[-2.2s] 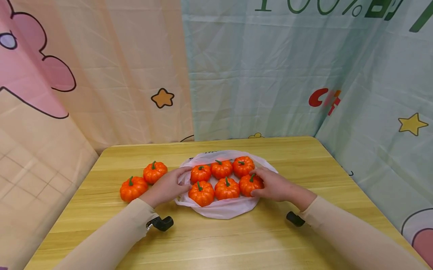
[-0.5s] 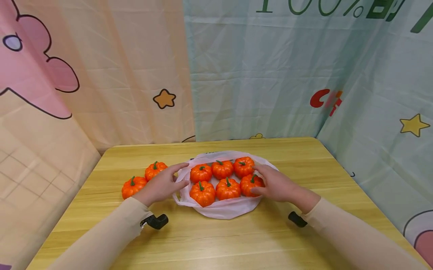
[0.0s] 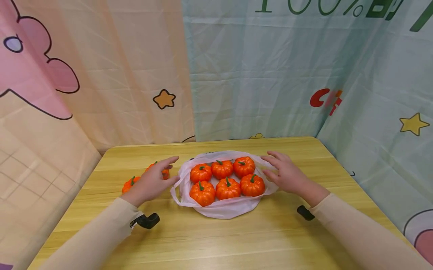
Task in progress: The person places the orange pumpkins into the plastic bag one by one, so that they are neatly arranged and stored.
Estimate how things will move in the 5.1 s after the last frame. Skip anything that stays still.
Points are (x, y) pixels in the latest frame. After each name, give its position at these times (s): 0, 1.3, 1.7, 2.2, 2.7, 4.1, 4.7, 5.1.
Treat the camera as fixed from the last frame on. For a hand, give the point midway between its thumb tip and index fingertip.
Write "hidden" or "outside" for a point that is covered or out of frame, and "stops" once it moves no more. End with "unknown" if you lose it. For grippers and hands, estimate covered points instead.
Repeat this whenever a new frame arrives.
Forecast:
orange toy pumpkin: (131, 185) (137, 188) (139, 188) (139, 187) (139, 187) (134, 175) (165, 165) (188, 165)
left hand: (177, 168) (137, 186) (138, 186) (138, 186) (138, 186) (134, 172) (166, 163) (188, 162)
right hand: (262, 165) (265, 168) (266, 167) (267, 165) (267, 161) (268, 159) (266, 164) (266, 165)

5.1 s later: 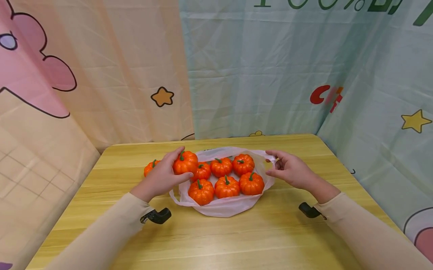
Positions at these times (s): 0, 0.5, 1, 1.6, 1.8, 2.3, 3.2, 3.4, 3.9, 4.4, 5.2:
orange toy pumpkin: (185, 164) (202, 166) (211, 168) (214, 170) stops
left hand: (187, 160) (204, 164) (213, 166) (216, 169) (215, 169) (216, 170) (216, 170) (216, 169) (215, 170) (207, 163) (160, 158)

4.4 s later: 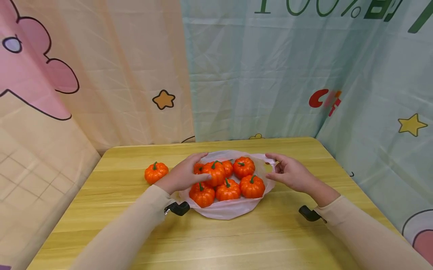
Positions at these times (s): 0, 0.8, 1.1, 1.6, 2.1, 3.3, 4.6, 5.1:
orange toy pumpkin: (156, 173) (156, 173) (156, 173) (158, 172) (158, 172) (159, 172) (155, 158) (175, 152)
left hand: (208, 165) (161, 160) (158, 166) (158, 171) (158, 172) (158, 172) (156, 157) (175, 151)

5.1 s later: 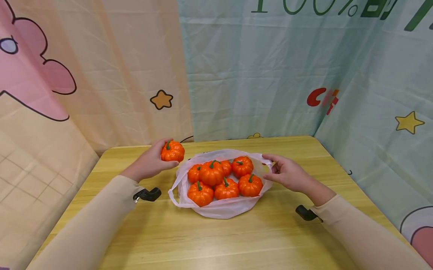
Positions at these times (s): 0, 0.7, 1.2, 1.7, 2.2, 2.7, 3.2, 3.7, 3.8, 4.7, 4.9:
orange toy pumpkin: (173, 152) (208, 151) (229, 155) (235, 159) (240, 166) stops
left hand: (173, 151) (210, 150) (230, 154) (238, 159) (239, 165) (239, 169) stops

